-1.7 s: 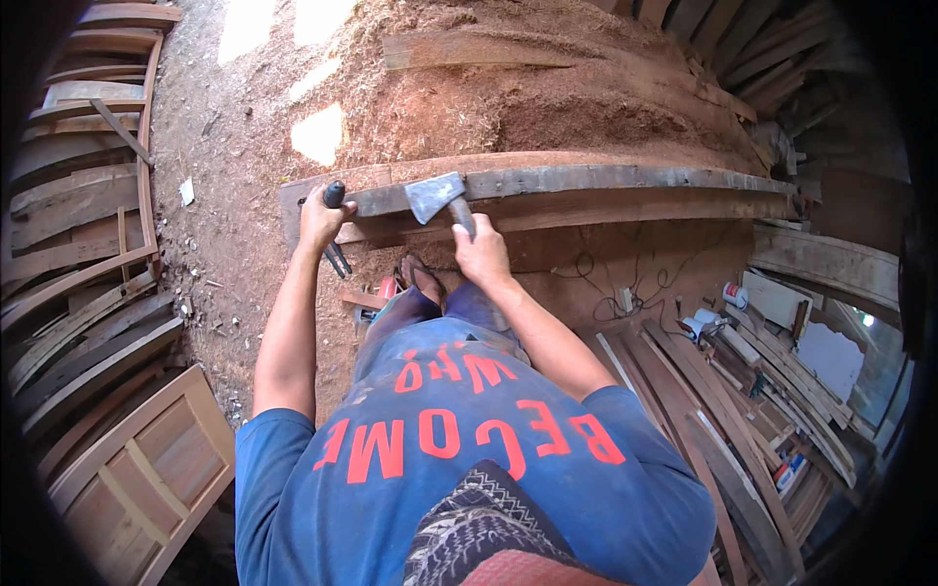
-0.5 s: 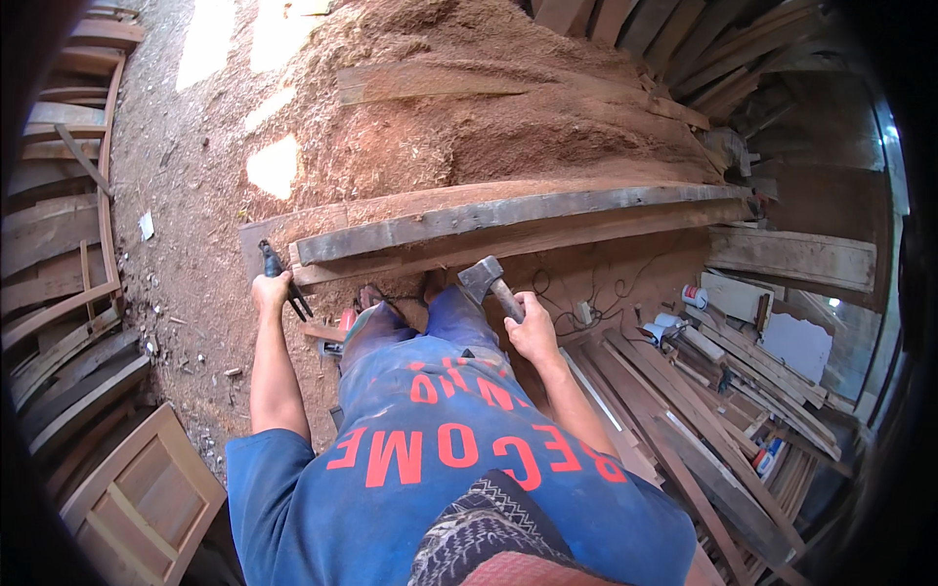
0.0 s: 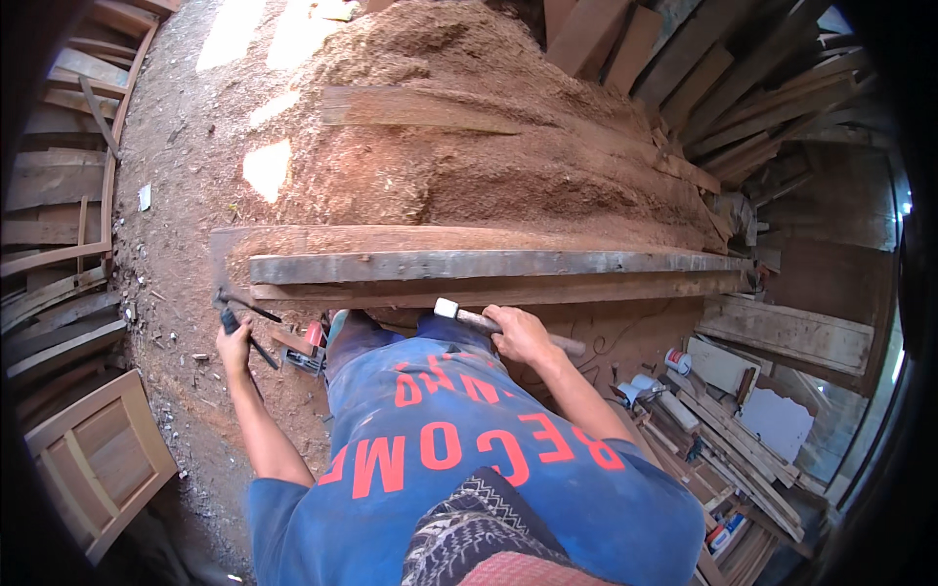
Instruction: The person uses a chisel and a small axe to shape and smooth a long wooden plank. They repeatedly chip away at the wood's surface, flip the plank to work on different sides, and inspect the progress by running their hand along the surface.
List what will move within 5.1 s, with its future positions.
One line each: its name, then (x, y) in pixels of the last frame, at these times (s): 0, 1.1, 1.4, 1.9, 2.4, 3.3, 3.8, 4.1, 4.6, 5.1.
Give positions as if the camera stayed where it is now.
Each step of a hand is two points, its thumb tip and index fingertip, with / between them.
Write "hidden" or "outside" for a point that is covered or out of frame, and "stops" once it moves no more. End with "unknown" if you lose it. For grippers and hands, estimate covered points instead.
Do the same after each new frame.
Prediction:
small axe with wooden handle: (491, 324) (543, 171) stops
metal pincers: (252, 318) (425, 279) (479, 263) (521, 280) (489, 247) (465, 267) (463, 271) (475, 275) (450, 284) (421, 270)
chisel with dark handle: (234, 331) (418, 341) (459, 303) (375, 327) (267, 274) (263, 242) (264, 243) (263, 235) (254, 244) (260, 244)
left hand: (248, 322)/(244, 320) (452, 333)/(430, 317) (499, 294)/(482, 275) (403, 315)/(366, 290) (280, 257)/(259, 261) (287, 238)/(263, 226) (288, 241)/(262, 228) (273, 235)/(248, 224) (273, 236)/(251, 229) (280, 238)/(256, 227)
right hand: (499, 334)/(489, 316) (507, 192)/(497, 165) (502, 301)/(480, 300) (529, 295)/(521, 300) (500, 263)/(506, 265) (481, 288)/(486, 290) (479, 293)/(485, 291) (497, 295)/(499, 296) (461, 292)/(464, 296) (423, 272)/(427, 277)

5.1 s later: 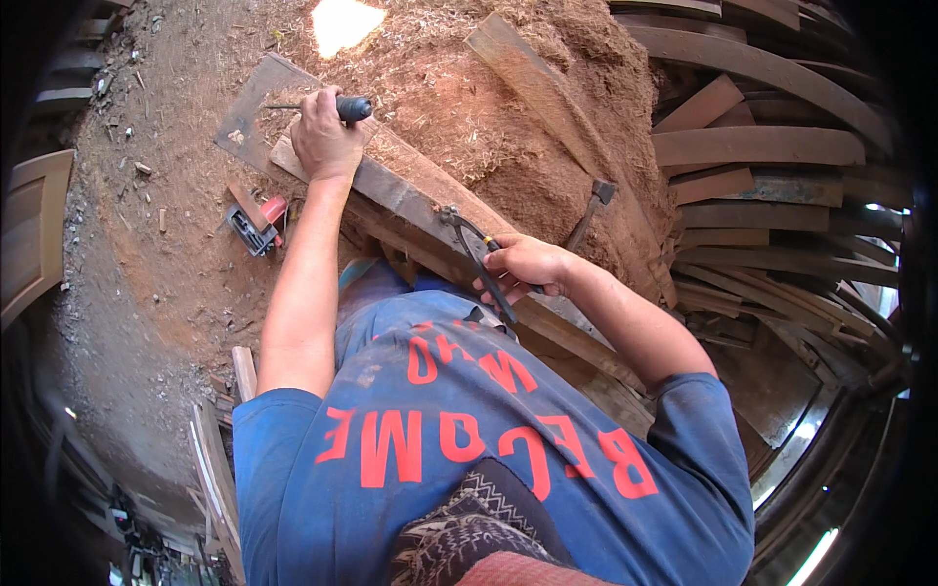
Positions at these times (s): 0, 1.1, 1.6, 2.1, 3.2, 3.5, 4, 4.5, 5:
metal pincers: (482, 256) (461, 252) (484, 252) (467, 246) (480, 229) (468, 242) (479, 231) (468, 265) (460, 282)
chisel with dark handle: (327, 108) (325, 111) (326, 109) (325, 111) (329, 105) (324, 107) (326, 105) (327, 101) (382, 170)
left hand: (351, 117)/(338, 89) (347, 121)/(336, 94) (347, 119)/(337, 93) (348, 118)/(335, 93) (351, 111)/(338, 88) (345, 114)/(332, 88) (348, 108)/(333, 87) (350, 106)/(333, 83) (410, 187)/(396, 177)
right hand: (486, 261)/(481, 264) (463, 283)/(478, 275) (487, 243)/(486, 257) (477, 269)/(488, 268) (488, 244)/(500, 243) (476, 266)/(485, 263) (484, 243)/(495, 247) (466, 294)/(475, 294) (456, 314)/(467, 313)

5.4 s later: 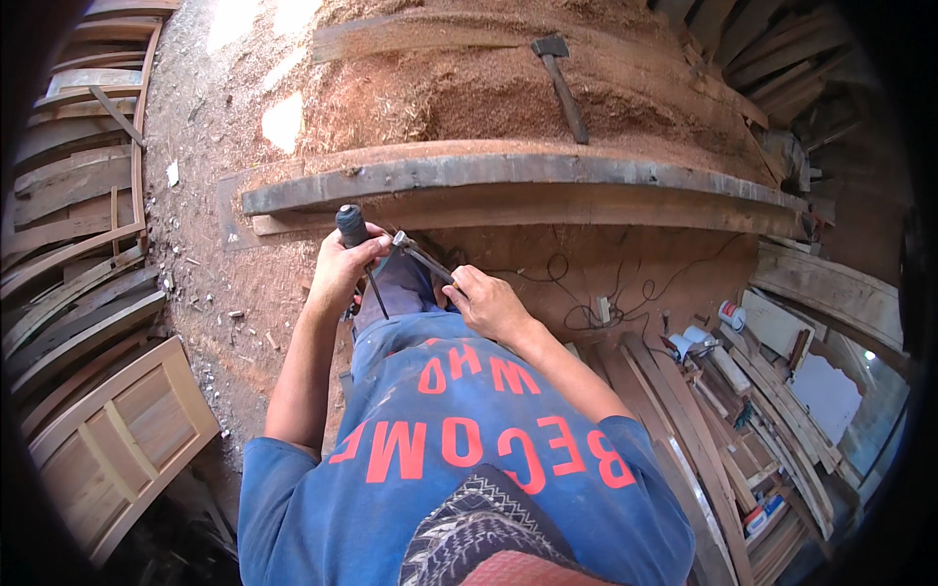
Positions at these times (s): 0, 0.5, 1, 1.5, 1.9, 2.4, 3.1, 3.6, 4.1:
metal pincers: (431, 264) (419, 266) (395, 236) (404, 225) (393, 220) (401, 205) (390, 196) (393, 194) (416, 198)
chisel with dark handle: (359, 249) (319, 209) (317, 155) (323, 133) (324, 129) (318, 117) (310, 118) (316, 123) (331, 123)
long weathered grey plank: (542, 170) (545, 170) (536, 171) (539, 160) (535, 159) (537, 140) (537, 142) (533, 148) (543, 149)
left hand: (386, 241)/(380, 235) (339, 213)/(333, 205) (324, 154)/(317, 141) (330, 140)/(324, 129) (330, 140)/(328, 125) (324, 127)/(321, 115) (322, 127)/(320, 121) (322, 131)/(328, 120) (333, 132)/(332, 117)
right hand: (447, 292)/(460, 285) (419, 295)/(428, 294) (385, 247)/(396, 246) (393, 234)/(404, 242) (376, 237)/(387, 246) (394, 223)/(399, 226) (388, 218)/(399, 217) (392, 210)/(404, 219) (417, 224)/(432, 224)

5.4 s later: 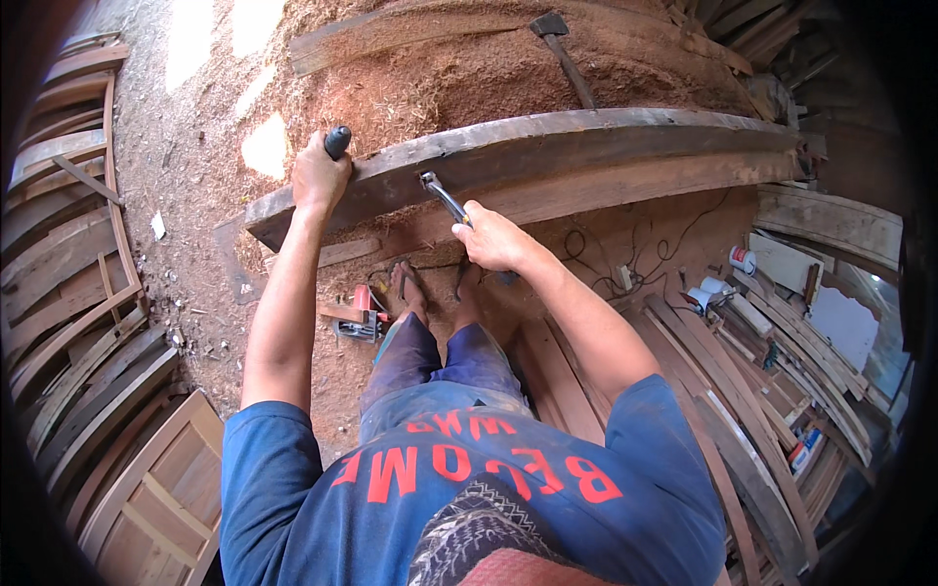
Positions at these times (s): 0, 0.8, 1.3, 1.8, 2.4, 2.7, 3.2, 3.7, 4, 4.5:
metal pincers: (453, 207) (448, 212) (457, 187) (491, 307) (578, 288) (608, 286) (616, 268) (632, 227) (641, 229) (660, 247)
chisel with dark handle: (334, 146) (328, 157) (327, 143) (328, 179) (325, 170) (326, 155) (388, 123) (406, 139) (409, 140) (507, 101)
long weathered grey plank: (564, 135) (569, 142) (565, 137) (606, 154) (600, 150) (600, 139) (597, 125) (603, 138) (602, 139) (627, 131)
small rusty nail: hidden hidden hidden (462, 283) (565, 251) (602, 249) (614, 231) (630, 188) (641, 191) (660, 214)
left hand: (340, 152)/(329, 142) (337, 163)/(326, 156) (334, 151)/(324, 138) (337, 180)/(329, 166) (330, 178)/(327, 162) (330, 167)/(327, 154) (387, 145)/(380, 138) (403, 157)/(394, 153) (405, 157)/(397, 156) (513, 110)/(508, 108)
right hand: (455, 229)/(472, 225) (463, 234)/(469, 228) (493, 191)/(488, 189) (503, 329)/(510, 320) (579, 314)/(586, 309) (606, 311)/(613, 308) (611, 294)/(617, 292) (626, 251)/(633, 251) (634, 249)/(642, 252) (655, 269)/(659, 268)

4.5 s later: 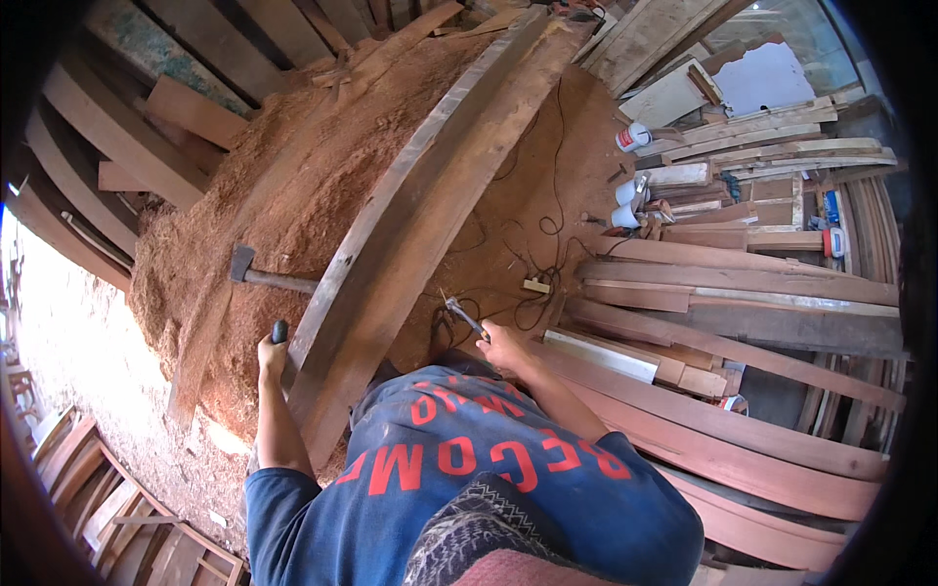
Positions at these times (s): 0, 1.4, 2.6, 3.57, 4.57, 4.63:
metal pincers: (469, 319) (453, 284) (423, 241) (614, 193) (582, 47) (576, 41)
chisel with dark handle: (278, 335) (386, 291) (371, 280) (576, 124) (550, 48) (553, 47)
long weathered grey plank: (374, 242) (498, 109) stops
small rusty nail: (443, 294) (410, 268) (399, 273) hidden hidden hidden
left hand: (287, 338)/(285, 336) (408, 276)/(398, 270) (390, 266)/(383, 260) (586, 118)/(580, 115) (555, 43)/(544, 42) (558, 41)/(548, 41)
right hand: (477, 344)/(485, 335) (475, 296)/(480, 284) (436, 267)/(442, 252) (615, 197)/(614, 192) (587, 56)/(588, 47) (583, 49)/(585, 39)

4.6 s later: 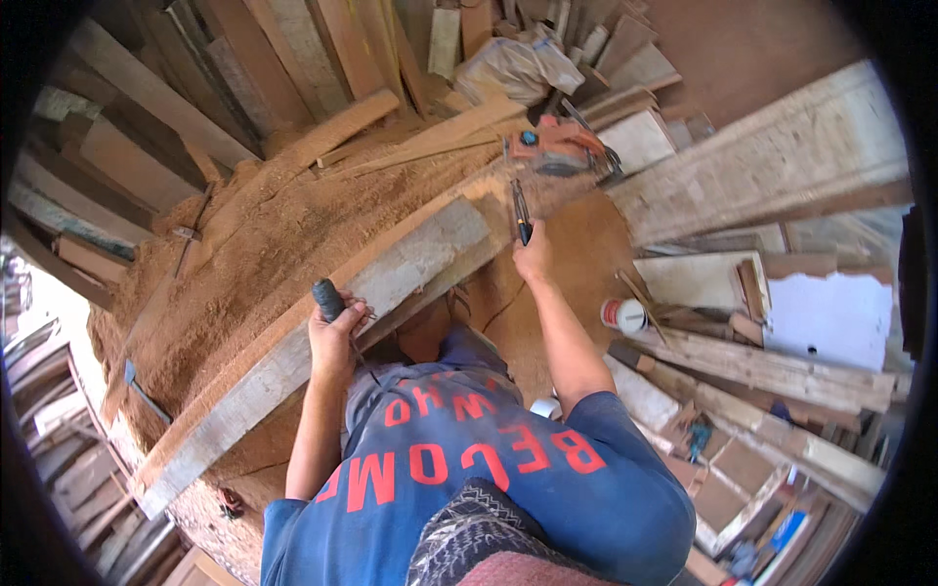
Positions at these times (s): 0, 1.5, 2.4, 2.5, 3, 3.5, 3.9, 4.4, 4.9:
chisel with dark handle: (339, 319) (374, 294) (358, 258) (354, 254) (273, 325) (333, 431) (321, 433) (256, 362) (241, 373)
long weathered grey plank: (293, 356) (293, 356) (270, 344) (267, 335) (258, 356) (252, 366) stops
left hand: (360, 303)/(350, 292) (392, 305)/(374, 271) (385, 264)/(362, 237) (383, 262)/(364, 236) (282, 324)/(271, 315) (336, 428)/(327, 424) (322, 431)/(311, 426) (269, 366)/(255, 348) (297, 380)/(290, 371)
right hand: (518, 237)/(533, 216) (508, 251)/(505, 253) (391, 306)/(393, 300) (384, 309)/(386, 302) (369, 318)/(367, 317) (334, 364)/(332, 364) (317, 366)/(315, 366) (323, 363)/(322, 363) (313, 360)/(317, 354)

